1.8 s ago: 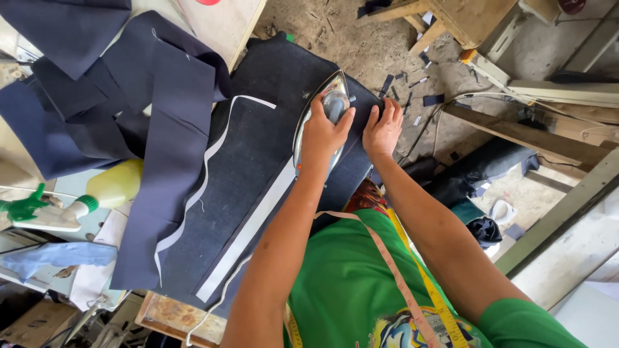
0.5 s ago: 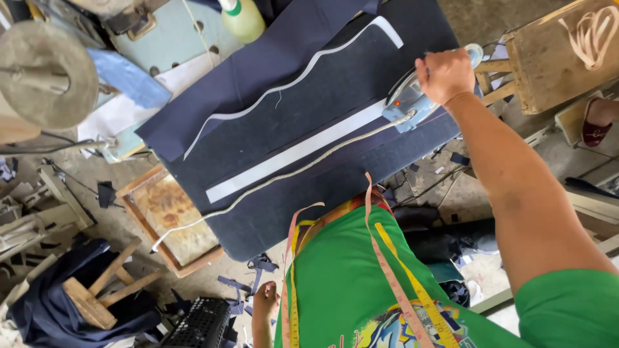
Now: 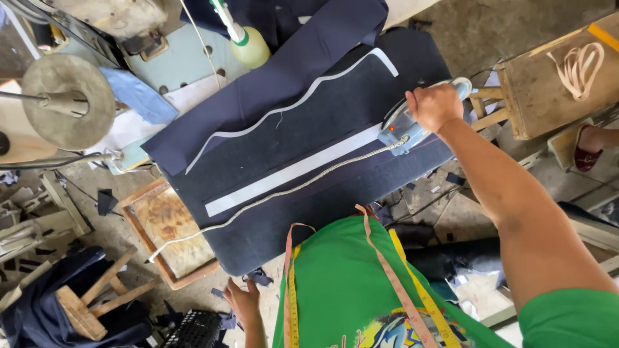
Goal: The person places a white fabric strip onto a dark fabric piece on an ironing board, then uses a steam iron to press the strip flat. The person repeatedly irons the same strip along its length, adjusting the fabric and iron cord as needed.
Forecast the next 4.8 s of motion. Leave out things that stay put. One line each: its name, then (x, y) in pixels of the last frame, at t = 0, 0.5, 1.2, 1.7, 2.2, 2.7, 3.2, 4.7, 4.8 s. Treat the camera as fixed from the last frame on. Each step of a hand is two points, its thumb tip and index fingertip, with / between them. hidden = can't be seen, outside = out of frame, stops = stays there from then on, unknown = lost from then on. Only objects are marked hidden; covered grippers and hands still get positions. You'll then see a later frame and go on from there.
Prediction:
blue and chrome steam iron: (418, 120) (415, 120) (416, 122) (413, 121) (414, 120) (414, 119) (414, 120) (438, 71) (416, 74)
left hand: (249, 280)/(229, 279) (269, 253)/(232, 252) (272, 253)/(232, 252) (271, 253)/(232, 252) (271, 252)/(232, 251) (271, 254)/(232, 251) (271, 253)/(232, 252) (234, 264)/(218, 263) (235, 258)/(221, 254)
right hand: (408, 93)/(423, 109) (406, 94)/(424, 112) (408, 94)/(424, 111) (407, 93)/(422, 110) (406, 92)/(421, 109) (406, 92)/(422, 109) (405, 94)/(422, 110) (451, 25)/(474, 49) (424, 30)/(453, 51)

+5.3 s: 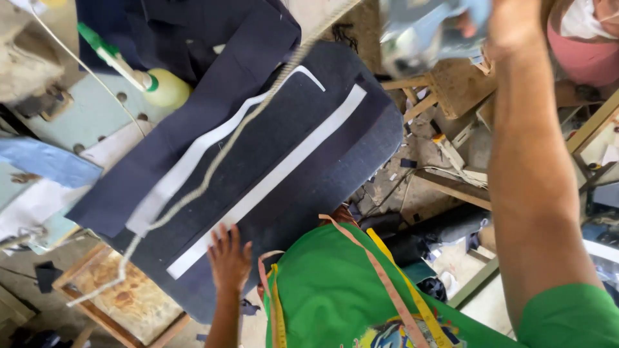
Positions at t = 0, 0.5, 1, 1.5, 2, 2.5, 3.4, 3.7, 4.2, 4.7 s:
blue and chrome steam iron: (430, 34) (405, 76) (279, 196) (258, 214) (269, 238) (196, 283) outside outside outside outside
dark fabric piece with white strip: (276, 184) (259, 208) (246, 215) stops
wavy white fabric strip: (213, 137) (213, 137) (213, 137) (215, 136) (219, 165) (132, 230) stops
braided iron cord: (218, 159) (218, 159) (218, 159) (168, 205) (178, 205) (139, 226) (139, 226) (146, 256) (177, 228) (182, 237)
left hand: (250, 245)/(233, 226) (215, 276)/(190, 262) (168, 234)/(172, 211) (197, 221)/(186, 205) (166, 244)/(155, 227) (127, 298)/(122, 280) outside outside outside outside
right hand: (441, 21)/(444, 34) (428, 25)/(433, 52) (263, 202)/(290, 198) (244, 232)/(277, 221) (270, 234)/(284, 233) (183, 280)/(207, 274) (169, 281)/(175, 262) (183, 276)/(173, 266) (212, 249)/(209, 247) (221, 234)/(219, 223)

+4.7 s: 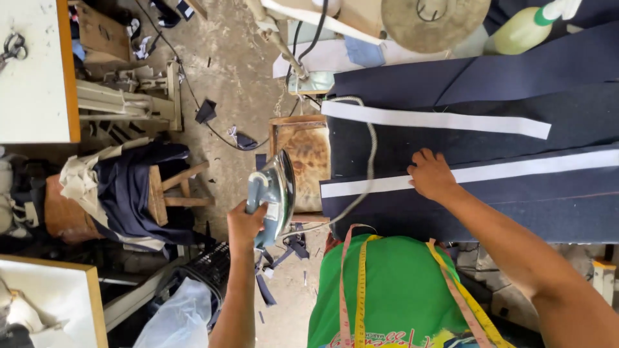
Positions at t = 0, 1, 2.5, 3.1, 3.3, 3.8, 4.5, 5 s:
blue and chrome steam iron: (273, 198) (284, 239) (302, 263) (344, 264) (359, 262) (363, 269) (370, 257) (376, 260)
braided iron cord: (372, 159) (365, 177) (368, 183) (395, 181) (399, 179) (401, 175) (413, 172) (414, 172)
left hand: (262, 209)/(260, 217) (284, 240)/(277, 246) (303, 275)/(300, 274) (349, 279)/(341, 279) (361, 276)/(354, 277) (368, 286)/(361, 286) (381, 273)/(371, 271) (389, 275)/(379, 272)
right hand: (407, 181)/(409, 172) (360, 221)/(370, 207) (365, 219)/(372, 212) (399, 211)/(399, 204) (406, 211)/(402, 201) (405, 207)/(403, 197) (411, 207)/(418, 195) (417, 213)/(420, 195)

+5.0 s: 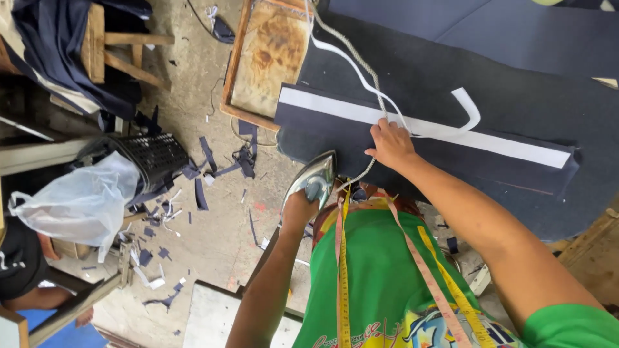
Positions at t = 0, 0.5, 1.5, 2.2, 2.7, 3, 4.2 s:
blue and chrome steam iron: (311, 186) (301, 209) (263, 210) (231, 205) (302, 187) (319, 184) (317, 179)
dark fabric piece with white strip: (422, 138) (422, 138) (422, 138) (422, 138) (422, 138) (422, 138) (395, 134)
braided iron cord: (383, 112) (382, 116) (374, 129) (390, 121) (384, 121) stops
left hand: (317, 202)/(310, 198) (307, 226)/(300, 219) (266, 234)/(266, 240) (215, 213)/(215, 221) (303, 199)/(292, 196) (323, 195)/(312, 193) (310, 195)/(302, 191)
right hand: (368, 153)/(379, 136) (370, 154)/(378, 139) (364, 167)/(370, 155) (382, 159)/(391, 151) (368, 160)/(366, 143) (373, 159)/(369, 141) (563, 177)/(579, 176)

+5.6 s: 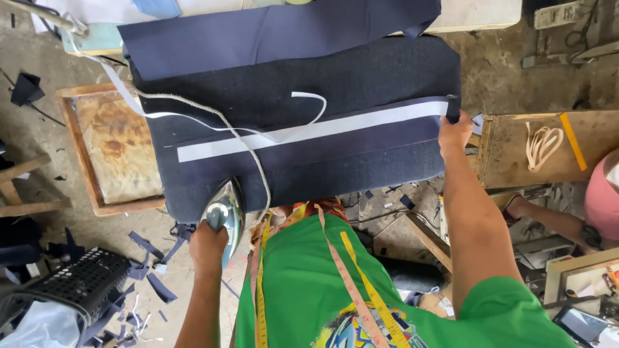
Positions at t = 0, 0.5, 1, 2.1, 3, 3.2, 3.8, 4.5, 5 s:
blue and chrome steam iron: (222, 219) (224, 232) (228, 277) (111, 335) (227, 240) (205, 225) (213, 234) (227, 246) (242, 244)
dark fabric piece with white strip: (311, 140) (315, 141) (329, 138) stops
braided iron cord: (250, 150) (250, 150) (250, 150) (267, 162) (276, 150) stops
left hand: (222, 232)/(212, 233) (223, 245)/(213, 245) (231, 285)/(224, 284) outside (227, 232)/(220, 247) (206, 216)/(206, 232) (212, 230)/(208, 243) (236, 248)/(232, 261) (259, 256)/(247, 257)
right hand: (441, 117)/(452, 112) (437, 120)/(454, 108) (289, 180)/(284, 166) (276, 195)/(278, 189) (296, 171)/(276, 158) stops

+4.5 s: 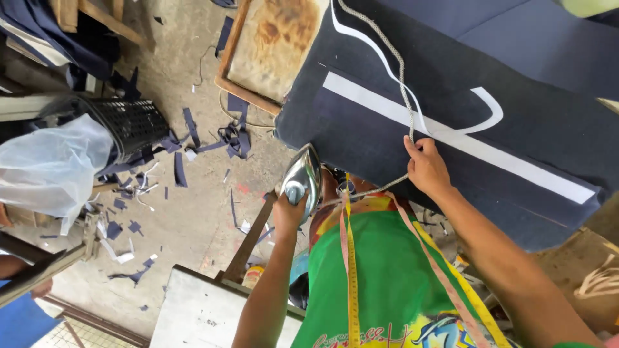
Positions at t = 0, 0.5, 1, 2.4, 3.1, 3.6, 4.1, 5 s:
blue and chrome steam iron: (301, 182) (307, 186) (306, 185) (307, 170) (298, 181) (302, 170) (298, 158) (303, 168)
braided iron cord: (411, 130) (414, 130) (407, 131) (386, 111) (377, 119) (378, 121) (374, 120) (385, 123)
left hand: (309, 189)/(295, 197) (318, 207)/(303, 200) (319, 206)/(302, 198) (319, 182)/(305, 185) (309, 186)/(296, 189) (314, 175)/(301, 181) (303, 160)/(291, 166) (293, 168)/(289, 176)
right hand: (412, 159)/(405, 135) (409, 160)/(406, 135) (402, 164)/(399, 140) (371, 159)/(364, 134) (369, 159)/(361, 137) (369, 161)/(361, 139) (367, 157)/(358, 135) (389, 158)/(381, 134)

